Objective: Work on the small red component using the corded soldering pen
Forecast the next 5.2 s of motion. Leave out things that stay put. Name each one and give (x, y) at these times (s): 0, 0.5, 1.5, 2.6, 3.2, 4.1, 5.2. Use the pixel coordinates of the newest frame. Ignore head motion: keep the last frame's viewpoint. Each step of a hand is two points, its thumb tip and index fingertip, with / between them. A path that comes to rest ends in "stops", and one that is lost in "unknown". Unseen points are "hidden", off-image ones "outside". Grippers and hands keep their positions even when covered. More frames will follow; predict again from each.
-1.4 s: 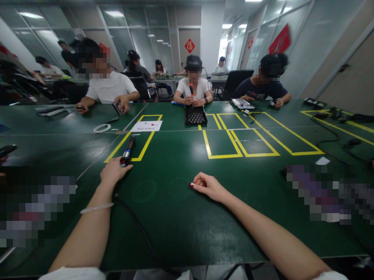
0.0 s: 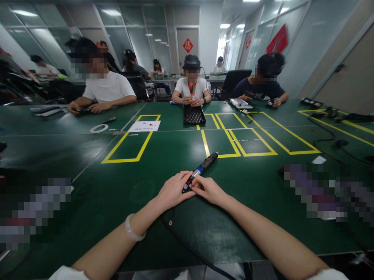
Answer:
black and blue corded soldering pen: (199, 170) (193, 165) (114, 153) (114, 155) (114, 155) hidden (186, 162)
left hand: (194, 192)/(195, 173) (186, 182)/(187, 167) (118, 164)/(109, 163) (190, 187)/(194, 176) (181, 175)/(182, 173) unknown

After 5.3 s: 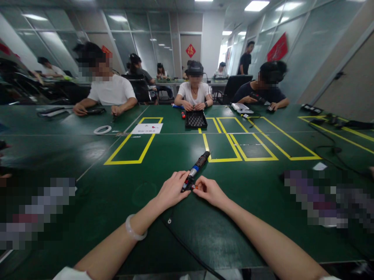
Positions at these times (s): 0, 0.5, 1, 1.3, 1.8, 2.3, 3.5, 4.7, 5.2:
black and blue corded soldering pen: (195, 169) (199, 172) (191, 162) (158, 151) (122, 154) (123, 154) (122, 156) hidden (166, 161)
left hand: (189, 191)/(192, 173) (194, 191)/(195, 176) (185, 177)/(185, 164) (156, 163)/(153, 155) (124, 164)/(115, 160) (124, 163)/(119, 164) (195, 192)/(195, 189) unknown

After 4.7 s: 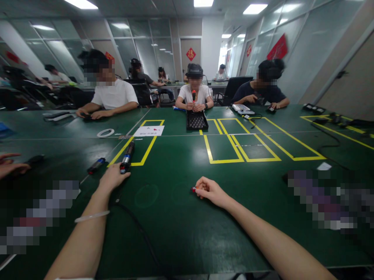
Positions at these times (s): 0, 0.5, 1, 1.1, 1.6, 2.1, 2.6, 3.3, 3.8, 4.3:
black and blue corded soldering pen: hidden (168, 163) (203, 171) (204, 172) (204, 171) (197, 166) (141, 154) (122, 157) (126, 157) (126, 157)
small red component: (193, 190) (193, 189) (198, 189) (196, 189) (194, 188) hidden hidden hidden (183, 179) (187, 183)

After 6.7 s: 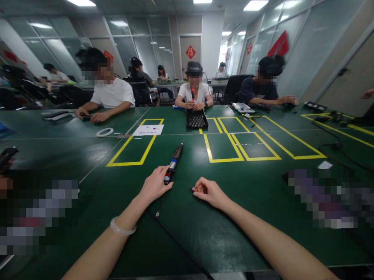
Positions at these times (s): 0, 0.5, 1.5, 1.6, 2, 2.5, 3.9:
black and blue corded soldering pen: (172, 165) (199, 174) (202, 172) (202, 172) (176, 157) (131, 154) (132, 155)
left hand: (171, 182)/(170, 168) (190, 198)/(196, 179) (196, 194)/(196, 177) (195, 191)/(196, 175) (173, 171)/(171, 160) (131, 166)/(125, 159) (193, 197)/(197, 178)

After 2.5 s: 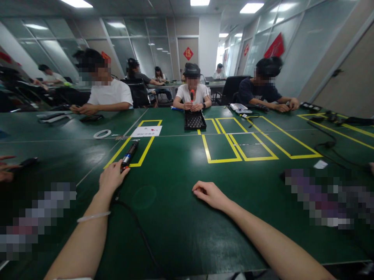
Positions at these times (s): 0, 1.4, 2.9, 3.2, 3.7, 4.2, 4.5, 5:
black and blue corded soldering pen: (129, 156) (129, 157) (128, 156) (126, 157) (145, 158) (189, 170) (196, 173) (197, 174)
left hand: (129, 168)/(123, 161) (191, 199)/(195, 179) (131, 168)/(123, 162) (130, 170)/(122, 164) (147, 173)/(141, 164) (184, 191)/(185, 175) (189, 196)/(193, 178) (194, 193)/(194, 176)

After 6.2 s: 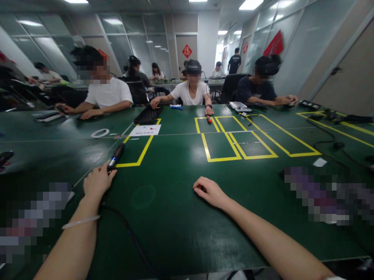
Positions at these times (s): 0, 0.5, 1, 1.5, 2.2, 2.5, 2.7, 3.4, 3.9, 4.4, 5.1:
black and blue corded soldering pen: (115, 159) (112, 159) (112, 161) (112, 161) (112, 161) (112, 161) (112, 161) (112, 159) (151, 161) (196, 174) (197, 174)
small red component: hidden hidden (187, 179) (192, 188) (193, 187) (192, 188) stops
left hand: (116, 170)/(108, 166) (112, 169)/(107, 174) (186, 181)/(188, 179) (193, 190)/(195, 185) (192, 190)/(192, 188) (189, 186)/(190, 186) (162, 169)/(160, 164) (117, 172)/(109, 168) (154, 176)/(149, 165) (189, 197)/(194, 177) (193, 196)/(194, 176)

